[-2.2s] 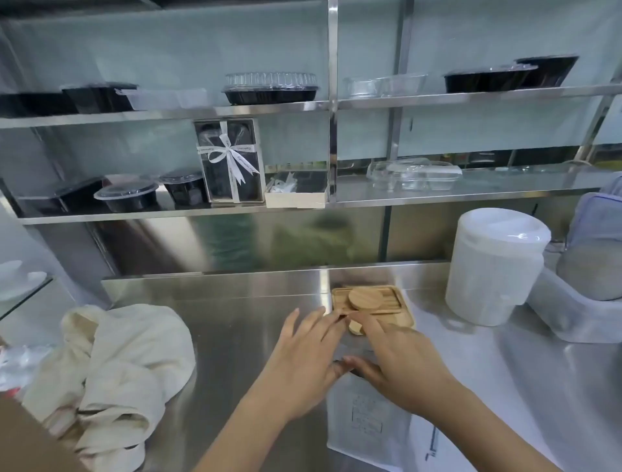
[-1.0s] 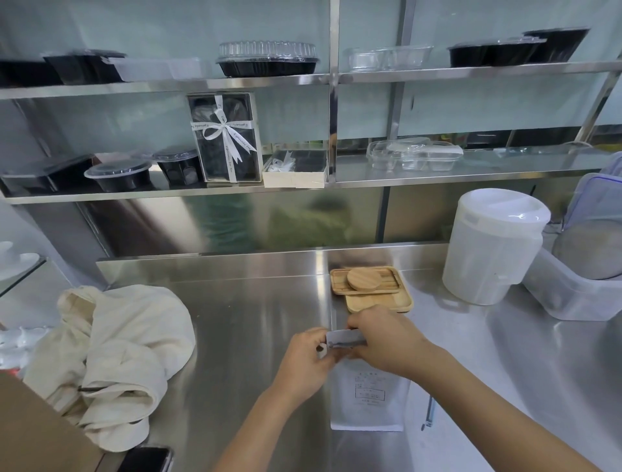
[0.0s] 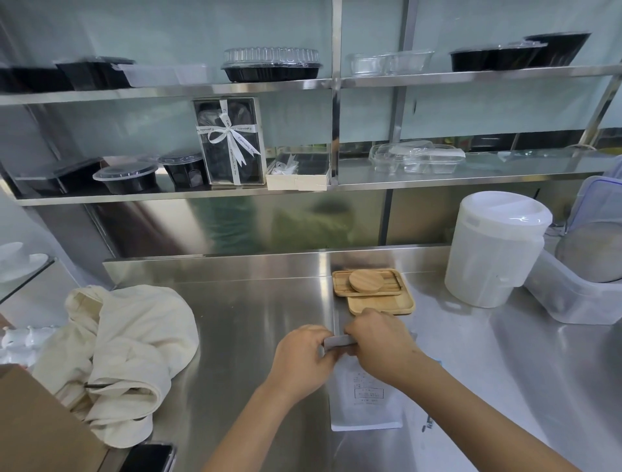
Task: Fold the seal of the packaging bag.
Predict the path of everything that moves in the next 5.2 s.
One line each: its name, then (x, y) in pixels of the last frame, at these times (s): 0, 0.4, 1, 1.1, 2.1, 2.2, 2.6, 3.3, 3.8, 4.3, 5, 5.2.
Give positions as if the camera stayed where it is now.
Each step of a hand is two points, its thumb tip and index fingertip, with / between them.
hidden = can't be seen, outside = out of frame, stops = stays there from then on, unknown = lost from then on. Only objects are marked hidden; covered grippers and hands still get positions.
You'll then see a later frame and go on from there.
left hand: (343, 344)/(336, 350) (342, 344)/(330, 353) (345, 347)/(324, 356) (351, 345)/(333, 353) (362, 348)/(351, 354) (361, 348)/(351, 353) (364, 344)/(349, 350) (376, 341)/(359, 344) (373, 340)/(362, 350) (375, 336)/(369, 340) (380, 339)/(372, 346) (379, 340)/(377, 349)
right hand: (353, 337)/(353, 337) (351, 336)/(348, 339) (364, 336)/(362, 342) (361, 336)/(359, 341) (371, 342)/(369, 344) (369, 342)/(368, 344) (381, 340)/(383, 339) (376, 339)/(377, 341) (385, 342)/(389, 342) (383, 339)/(389, 338) (386, 348)/(399, 349) (401, 305)/(404, 322)

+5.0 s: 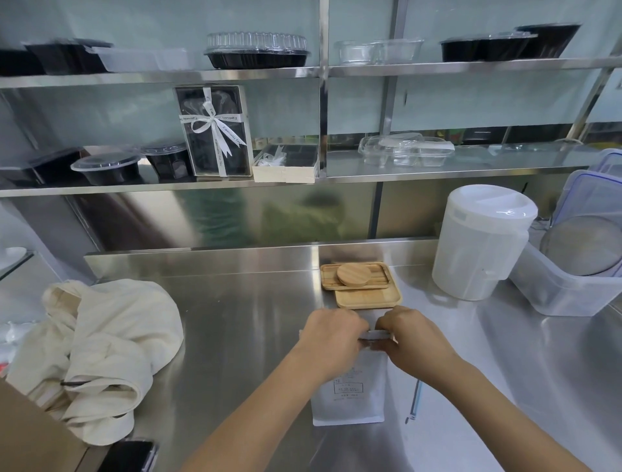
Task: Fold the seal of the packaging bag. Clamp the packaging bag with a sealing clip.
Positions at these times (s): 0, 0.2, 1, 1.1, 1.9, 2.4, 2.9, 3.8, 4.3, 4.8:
light blue sealing clip: (418, 391) (418, 391) (425, 358) (424, 354) (370, 219) (269, 362) (297, 394) (311, 381) (312, 353) (332, 350)
left hand: (362, 334)/(355, 341) (362, 335)/(359, 344) (358, 337)/(364, 344) (358, 338)/(363, 344) (341, 269)/(342, 268) (293, 294)/(292, 295) (297, 344)/(299, 348) (305, 364)/(311, 348) (319, 356)/(318, 347) (321, 356)/(320, 353)
right hand: (368, 343)/(381, 344) (383, 299)/(386, 316) (422, 391)/(421, 399) (424, 383)/(423, 390) (412, 240)/(401, 226) (348, 274)/(330, 265) (310, 337)/(322, 333) (316, 326)/(326, 330) (322, 327)/(323, 331) (321, 314)/(314, 303)

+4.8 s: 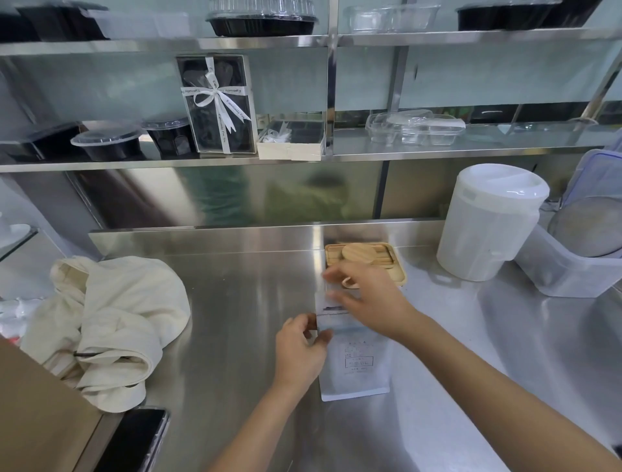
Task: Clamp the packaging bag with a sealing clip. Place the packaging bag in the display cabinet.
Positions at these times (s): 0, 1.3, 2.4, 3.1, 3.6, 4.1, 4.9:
white packaging bag: (357, 348) (359, 348) (359, 352) (360, 354) (359, 346) (354, 344) (349, 325)
light blue sealing clip: (348, 320) (356, 330) (379, 323) (379, 323) (363, 329) (358, 333) (351, 309)
left hand: (329, 331)/(327, 328) (377, 335)/(370, 291) (377, 326)/(362, 318) (379, 324)/(364, 319) (340, 334)/(339, 288) (339, 370)/(328, 349) (339, 356)/(332, 338)
right hand: (330, 289)/(323, 279) (387, 331)/(402, 326) (378, 332)/(413, 347) (382, 327)/(416, 346) (389, 353)/(394, 322) (372, 379)/(371, 343) (364, 357)/(360, 316)

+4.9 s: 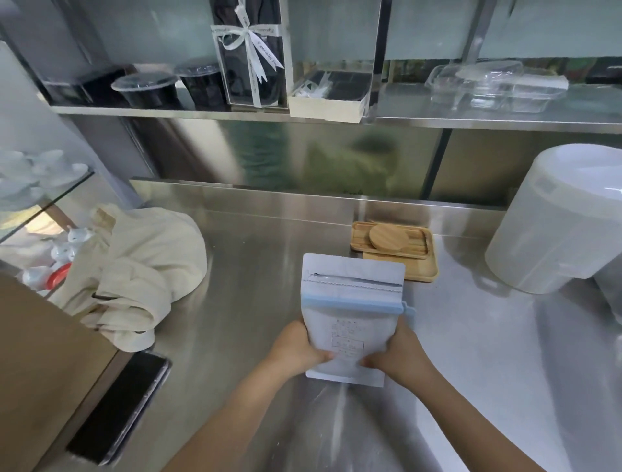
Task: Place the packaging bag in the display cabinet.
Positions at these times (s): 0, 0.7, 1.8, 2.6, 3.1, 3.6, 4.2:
white packaging bag: (350, 321) (135, 300) hidden hidden hidden hidden hidden
light blue sealing clip: (356, 305) (128, 223) hidden hidden hidden hidden hidden
left hand: (331, 353)/(329, 332) (114, 383)/(129, 317) unknown
right hand: (359, 361)/(366, 314) (167, 381)/(154, 298) unknown

